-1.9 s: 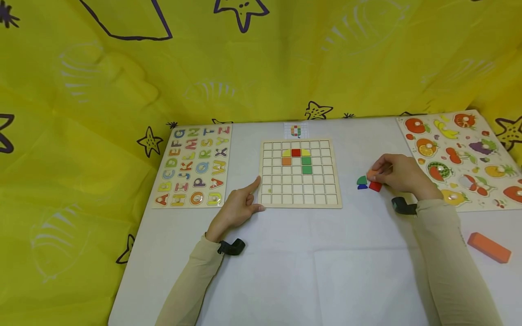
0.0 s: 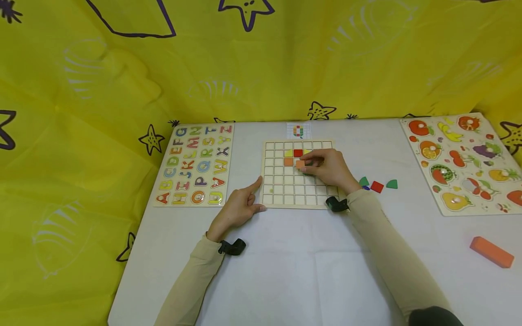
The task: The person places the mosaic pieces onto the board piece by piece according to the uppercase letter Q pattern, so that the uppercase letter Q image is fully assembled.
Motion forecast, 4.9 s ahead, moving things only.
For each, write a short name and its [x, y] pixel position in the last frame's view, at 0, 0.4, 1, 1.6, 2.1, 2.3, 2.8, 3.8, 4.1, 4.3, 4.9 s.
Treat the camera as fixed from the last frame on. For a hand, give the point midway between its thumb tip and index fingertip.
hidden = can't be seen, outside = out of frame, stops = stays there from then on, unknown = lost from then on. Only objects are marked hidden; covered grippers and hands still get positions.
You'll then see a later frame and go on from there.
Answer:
orange square tile: [300, 165] [292, 169] stops
green quarter-circle tile: [364, 181] [364, 181] [364, 181] [364, 181] [364, 181] [364, 181] [363, 181] [361, 180] [358, 180] [358, 180] [345, 171]
right hand: [305, 165] [297, 169] [294, 170] [295, 171] [295, 170] [299, 169] [335, 169] [367, 184] [363, 183] [364, 183] [352, 172]

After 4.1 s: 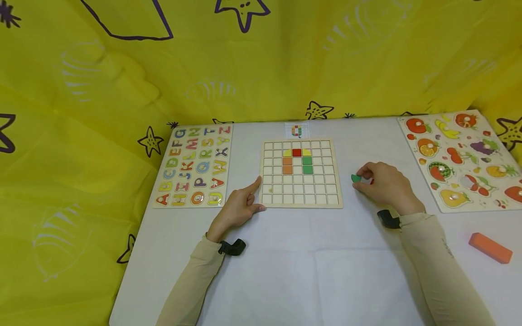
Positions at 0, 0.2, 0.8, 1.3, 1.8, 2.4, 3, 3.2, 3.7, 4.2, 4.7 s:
green quarter-circle tile: [356, 178] [356, 179] [344, 169] [326, 166] [306, 165] [292, 173] [288, 178] stops
right hand: [361, 181] [363, 182] [350, 171] [332, 167] [313, 168] [299, 176] [293, 182] [293, 181] [294, 180] [303, 179] [348, 175]

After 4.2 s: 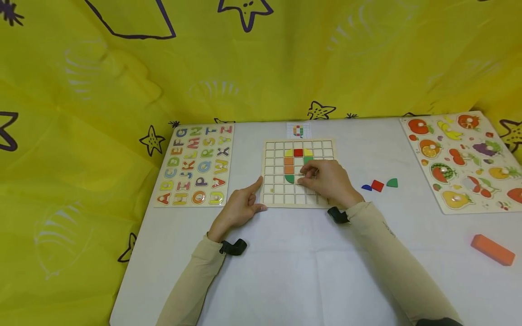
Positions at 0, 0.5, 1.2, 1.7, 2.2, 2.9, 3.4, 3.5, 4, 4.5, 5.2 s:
red square tile: [377, 186] [377, 185] [377, 185] [379, 183] [369, 178] [340, 177] [322, 177] [317, 176] [304, 178] [300, 179] [300, 179]
right hand: [305, 179] [350, 175] [378, 182] [378, 186] [369, 180] [345, 178] [327, 178] [322, 178] [309, 178] [306, 180] [305, 180]

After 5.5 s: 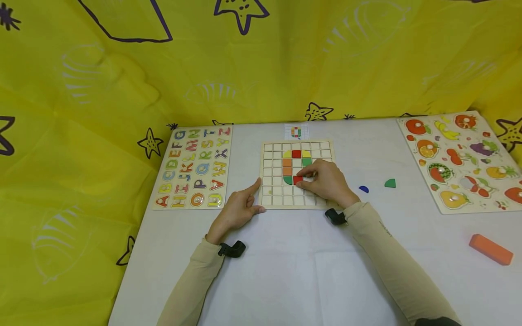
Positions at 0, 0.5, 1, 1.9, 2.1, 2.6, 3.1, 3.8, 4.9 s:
green quarter-circle tile: [391, 183] [391, 183] [391, 183] [392, 186] [392, 188] [390, 188] [387, 177] [365, 173] [317, 174]
right hand: [302, 181] [304, 181] [337, 180] [396, 189] [395, 190] [393, 191] [388, 177] [363, 173] [320, 176]

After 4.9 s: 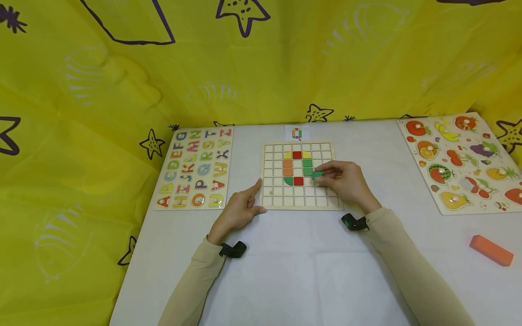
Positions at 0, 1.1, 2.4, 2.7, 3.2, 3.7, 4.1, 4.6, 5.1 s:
green quarter-circle tile: [317, 175] [308, 180] stops
blue semicircle tile: hidden hidden [364, 189] [364, 192] [361, 193] [362, 187] [352, 187] [342, 185] [320, 188]
right hand: [320, 177] [311, 181] [365, 191] [369, 194] [367, 194] [368, 187] [358, 188] [348, 187] [326, 190]

